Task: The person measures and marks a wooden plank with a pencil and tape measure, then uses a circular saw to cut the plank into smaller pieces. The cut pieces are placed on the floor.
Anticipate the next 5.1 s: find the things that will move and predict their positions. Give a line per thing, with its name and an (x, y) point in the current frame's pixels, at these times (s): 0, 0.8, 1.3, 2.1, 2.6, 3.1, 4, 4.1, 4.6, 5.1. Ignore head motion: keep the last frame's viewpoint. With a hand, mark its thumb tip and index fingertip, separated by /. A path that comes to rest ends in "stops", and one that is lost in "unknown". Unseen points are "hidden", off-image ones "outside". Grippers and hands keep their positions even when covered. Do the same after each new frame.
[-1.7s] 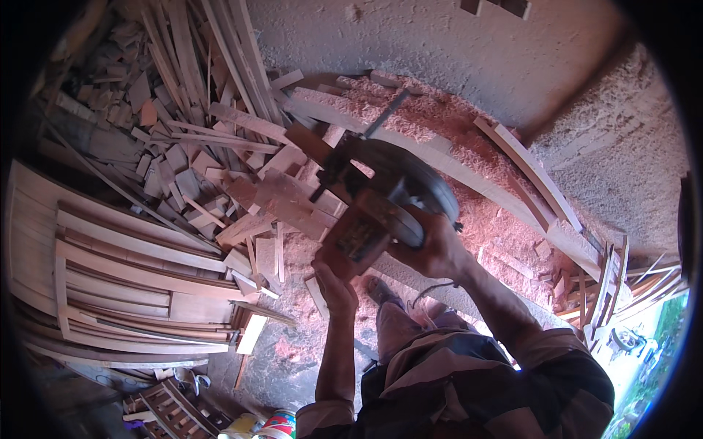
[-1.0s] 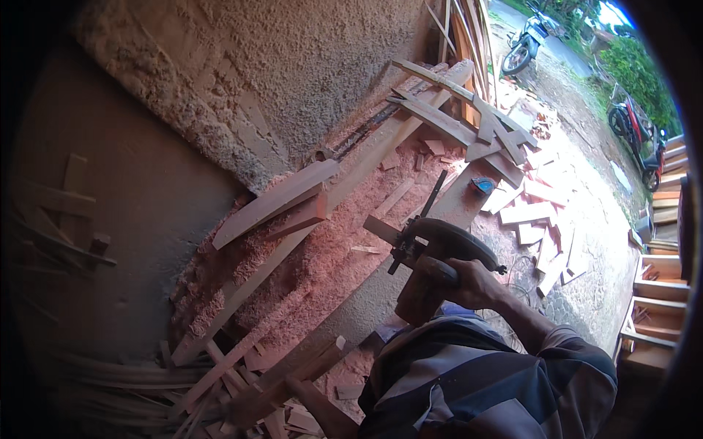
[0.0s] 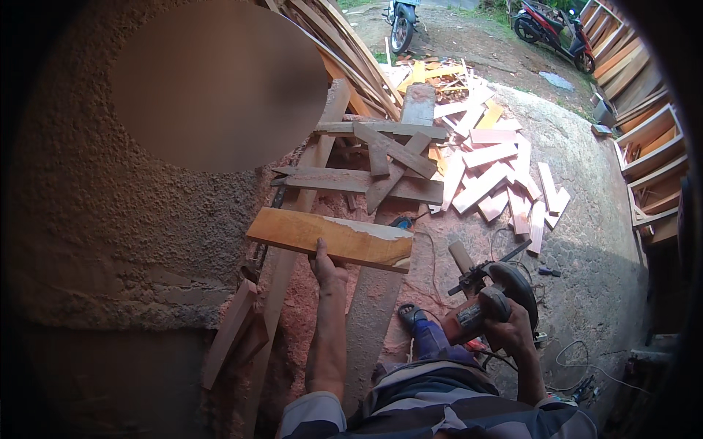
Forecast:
handheld circular saw: (494, 302) (490, 308) (469, 319) (409, 318) (323, 382) (309, 390) (320, 378) (322, 378) (324, 387) (334, 427)
orange plank with pale edge: (330, 238) (356, 184) stops
plain orange-brown plank: (228, 331) (228, 331) (227, 338) (279, 407) (329, 435) (320, 431) outside outside outside outside
left hand: (318, 240)/(315, 238) (328, 235)/(344, 236) (228, 332)/(239, 331) (274, 414)/(273, 407) (329, 438)/outside (345, 428)/outside (344, 427)/outside (345, 424)/(345, 438) (324, 427)/outside outside
right hand: (487, 320)/(490, 303) (495, 320)/(494, 296) (478, 329)/(474, 305) (420, 358)/(419, 332) (343, 393)/(325, 372) (329, 392)/(314, 385) (342, 375)/(330, 369) (342, 375)/(331, 370) (341, 386)/(328, 380) (360, 417)/(337, 420)

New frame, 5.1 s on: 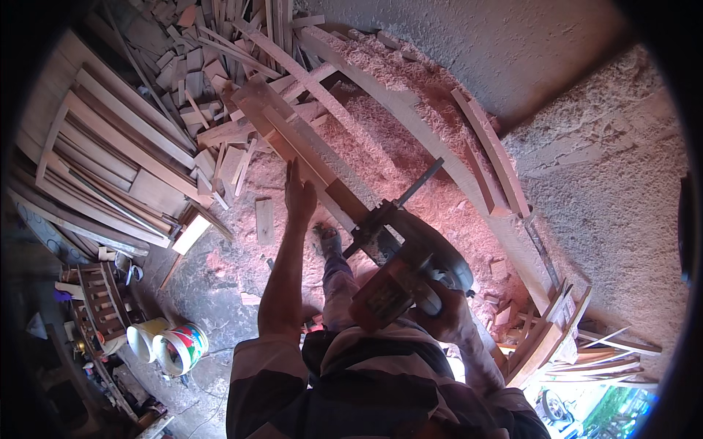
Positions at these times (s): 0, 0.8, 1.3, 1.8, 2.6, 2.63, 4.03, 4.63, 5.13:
handheld circular saw: (404, 263) (381, 263) (382, 259) (370, 244) (345, 222) (344, 221) (321, 189) (311, 173) (297, 159)
plain orange-brown plank: (309, 157) (320, 160) (319, 157) (318, 160) (315, 162) (314, 162) (310, 157) (292, 143) (292, 143)
left hand: (310, 184)/(299, 158) (327, 196)/(341, 174) (326, 199)/(343, 174) (315, 196)/(336, 169) (299, 172)/(315, 149) (299, 171)/(314, 147) (286, 158)/(305, 136) (267, 216)/(284, 213) (250, 197)/(266, 188)
right hand: (413, 311)/(416, 278) (377, 301)/(383, 270) (380, 300)/(384, 270) (369, 285)/(371, 256) (345, 263)/(349, 235) (343, 261)/(348, 234) (318, 226)/(324, 204) (296, 202)/(303, 177) (280, 187)/(287, 164)

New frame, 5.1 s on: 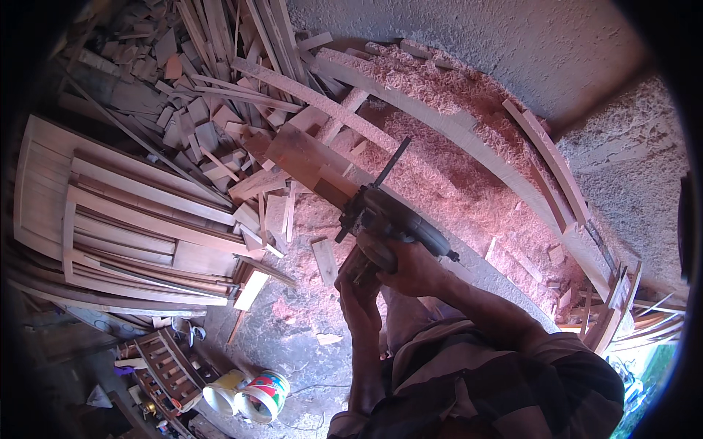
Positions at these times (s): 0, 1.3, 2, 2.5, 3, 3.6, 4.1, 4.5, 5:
handheld circular saw: (382, 230) (339, 197) (326, 188) (319, 185) (309, 175) (241, 128) (484, 229) (539, 311) (539, 320)
plain orange-brown plank: (339, 184) (339, 184) (339, 184) (339, 184) (339, 184) (339, 184) (339, 184) (372, 207) (399, 227)
left hand: (339, 281)/(350, 263) (301, 249)/(311, 235) (291, 239)/(300, 227) (283, 234)/(293, 222) (270, 224)/(281, 211) (210, 193)/(215, 170) (365, 225)/(364, 217) (410, 227)/(379, 225) (432, 250)/(392, 242)
right hand: (379, 273)/(377, 244) (333, 238)/(332, 210) (318, 225)/(319, 201) (310, 218)/(311, 197) (296, 205)/(298, 189) (249, 166)/(242, 141) (486, 274)/(491, 239) (535, 340)/(540, 321) (536, 346)/(541, 331)

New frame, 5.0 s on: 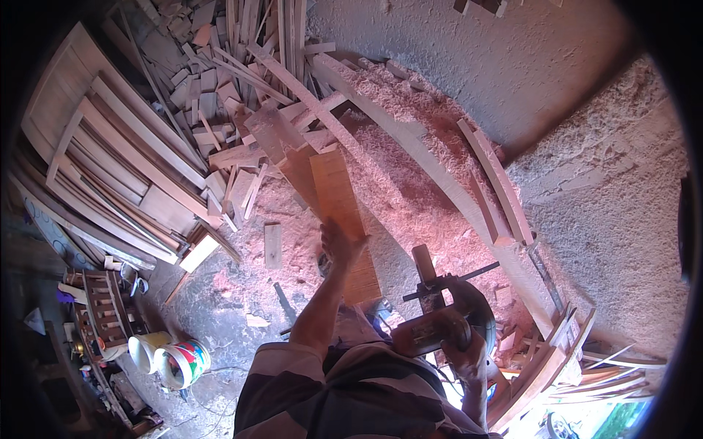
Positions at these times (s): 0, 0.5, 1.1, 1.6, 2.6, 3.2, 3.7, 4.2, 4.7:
handheld circular saw: (450, 316) (459, 319) (460, 317) (457, 310) (390, 293) (387, 292) (383, 284) (371, 269) (357, 255)
plain orange-brown plank: (345, 226) (341, 215) (341, 215) (337, 211) (319, 195) (320, 191) (317, 187) (312, 182) (307, 177)
left hand: (360, 238)/(325, 221) (335, 226)/(340, 205) (351, 217)/(323, 205) (350, 212)/(325, 207) (336, 238)/(347, 204) (336, 244)/(349, 205) (333, 238)/(349, 205) (324, 207)/(338, 190) (316, 191)/(325, 178)
right hand: (444, 343)/(452, 330) (457, 349)/(463, 335) (460, 344)/(463, 325) (457, 334)/(461, 320) (393, 327)/(397, 298) (381, 328)/(386, 299) (383, 323)/(385, 294) (370, 306)/(373, 278) (356, 293)/(359, 265)

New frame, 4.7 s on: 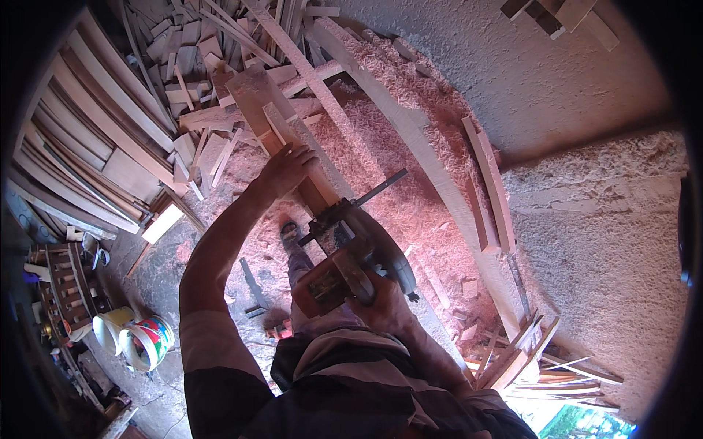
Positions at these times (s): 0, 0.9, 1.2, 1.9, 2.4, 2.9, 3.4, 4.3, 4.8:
handheld circular saw: (351, 258) (330, 224) (325, 217) (311, 195) (307, 175) (297, 171) (287, 152) (268, 126) (265, 120)
plain orange-brown plank: (301, 162) (285, 139) (282, 134) (281, 126) (282, 101) (282, 101) (282, 101) hidden hidden
left hand: (302, 172)/(314, 159) (287, 151)/(301, 139) (286, 150)/(299, 140) (271, 145)/(290, 124) (225, 206)/(248, 209) (234, 204)/(255, 194) (225, 184)/(245, 174) (217, 165)/(233, 157) (215, 158)/(231, 150)
right hand: (349, 300)/(353, 269) (327, 267)/(332, 237) (321, 260)/(327, 235) (302, 236)/(312, 211) (287, 215)/(296, 192) (276, 202)/(285, 178) (263, 180)/(272, 158) (249, 155)/(261, 132) (245, 149)/(259, 131)

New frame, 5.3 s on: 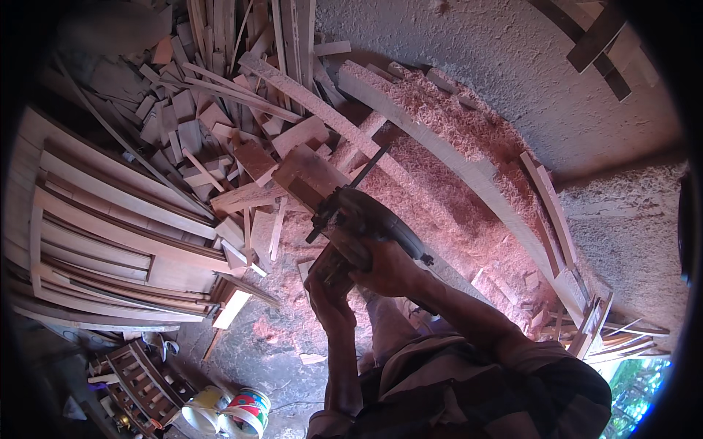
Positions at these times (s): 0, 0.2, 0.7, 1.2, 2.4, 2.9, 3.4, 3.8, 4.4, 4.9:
handheld circular saw: (354, 230) (346, 224) (285, 180) (441, 223) (501, 425) (468, 432) (445, 432) (454, 426) (456, 425) (461, 422)
plain orange-brown plank: hidden hidden hidden hidden (448, 272) (574, 341) (575, 369) stops
reddish wooden plank: (547, 207) (547, 207) (547, 207) (547, 207) (547, 207) (547, 207) (547, 207) (547, 207) (537, 205) (529, 204)
left hand: (309, 281)/(320, 265) (301, 274)/(310, 258) (245, 244)/(249, 221) (358, 285)/(356, 243) (449, 247)/(433, 235) (581, 329)/(572, 318) (565, 359)/(559, 356) (544, 282)/(539, 288) (552, 211)/(535, 205) (539, 200)/(528, 196)
right hand: (353, 273)/(351, 245) (344, 266)/(343, 242) (289, 220)/(283, 195) (433, 292)/(439, 253) (497, 426)/(503, 420) (470, 429)/(469, 427) (446, 434)/(446, 432) (453, 430)/(455, 426) (459, 427)/(460, 423) (466, 421)/(467, 418)

